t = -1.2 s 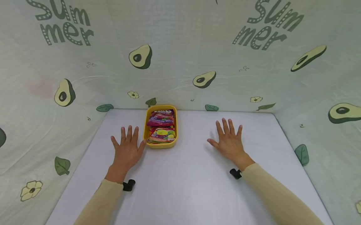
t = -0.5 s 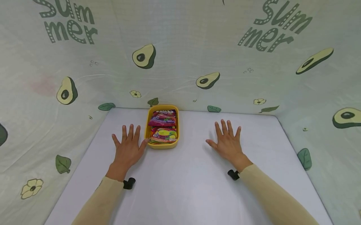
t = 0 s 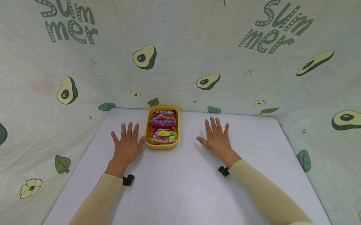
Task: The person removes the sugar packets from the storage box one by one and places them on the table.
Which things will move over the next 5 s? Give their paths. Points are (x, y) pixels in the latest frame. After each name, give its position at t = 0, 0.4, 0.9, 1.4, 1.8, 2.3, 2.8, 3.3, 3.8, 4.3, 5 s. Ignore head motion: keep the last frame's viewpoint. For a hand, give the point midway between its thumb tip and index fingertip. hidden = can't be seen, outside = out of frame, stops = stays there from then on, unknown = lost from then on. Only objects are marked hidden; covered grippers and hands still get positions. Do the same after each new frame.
yellow plastic storage box: (163, 128) (163, 128) (163, 128) (169, 130) (181, 137) (192, 145) stops
purple Fox's Berries packet: (164, 119) (164, 119) (163, 120) (169, 122) (181, 128) (191, 136) stops
orange Fox's Fruits packet: (164, 134) (164, 134) (163, 135) (169, 138) (182, 145) (193, 154) (195, 154) (197, 156) stops
left hand: (140, 132) (142, 127) (147, 129) (154, 132) (166, 138) (176, 147) stops
right hand: (203, 130) (185, 125) (176, 127) (184, 131) (197, 139) (208, 149) (209, 151) (209, 135) (197, 130) (196, 134) (200, 137)

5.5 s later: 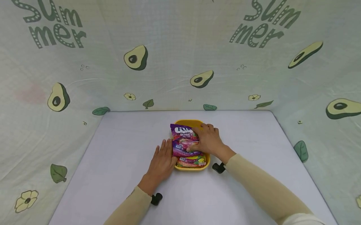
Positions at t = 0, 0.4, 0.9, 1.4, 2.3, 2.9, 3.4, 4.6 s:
purple Fox's Berries packet: (185, 140) (185, 139) (186, 140) (189, 135) (200, 131) (224, 121) (219, 128) (218, 129)
right hand: (191, 140) (190, 138) (189, 135) (192, 128) (205, 121) (229, 112) (224, 120) (223, 123)

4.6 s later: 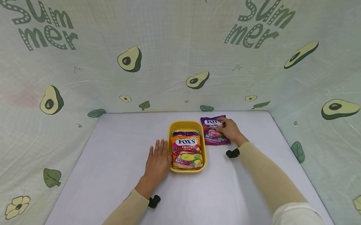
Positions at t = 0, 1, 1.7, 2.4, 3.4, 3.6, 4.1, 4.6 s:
orange Fox's Fruits packet: (186, 152) (186, 152) (182, 155) (180, 156) (180, 156) (180, 155) (191, 142) (197, 137)
right hand: (219, 124) (224, 122) (195, 137) (192, 141) (188, 149) (189, 145) (199, 133) (202, 129)

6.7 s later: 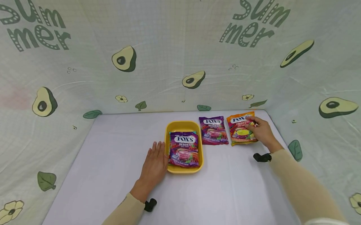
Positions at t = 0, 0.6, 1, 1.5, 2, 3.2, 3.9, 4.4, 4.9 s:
orange Fox's Fruits packet: (242, 128) (239, 129) (238, 129) (237, 129) (228, 128) (237, 130) stops
purple Fox's Berries packet: (184, 149) (184, 149) (184, 149) (184, 149) (184, 149) (177, 150) (173, 152) (169, 154) (170, 155)
right hand: (249, 120) (247, 123) (245, 124) (247, 125) (232, 121) (191, 137) (189, 136) (186, 137) (185, 149)

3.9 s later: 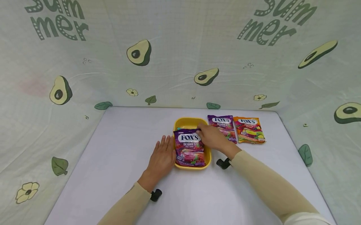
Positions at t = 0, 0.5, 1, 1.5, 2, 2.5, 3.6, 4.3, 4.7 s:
purple Fox's Berries packet: (190, 148) (189, 148) (188, 150) (189, 148) (189, 146) (190, 142) (235, 138) (230, 158) (228, 161)
right hand: (198, 133) (195, 133) (193, 145) (193, 146) (189, 141) (190, 139) (240, 132) (234, 152) (230, 156)

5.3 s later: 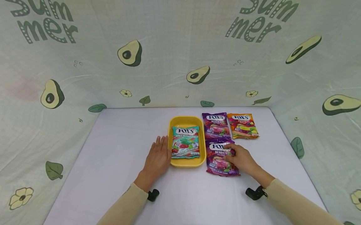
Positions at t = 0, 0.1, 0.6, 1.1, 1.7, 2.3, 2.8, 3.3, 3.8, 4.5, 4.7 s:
teal Fox's mint packet: (186, 142) (186, 142) (186, 142) (186, 142) (186, 142) (185, 142) (185, 143) (183, 142) (185, 144) (188, 136) (191, 133)
right hand: (226, 154) (226, 154) (233, 141) (201, 124) (187, 127) (185, 132) (185, 132) (188, 129) (182, 137) (189, 128) (192, 125)

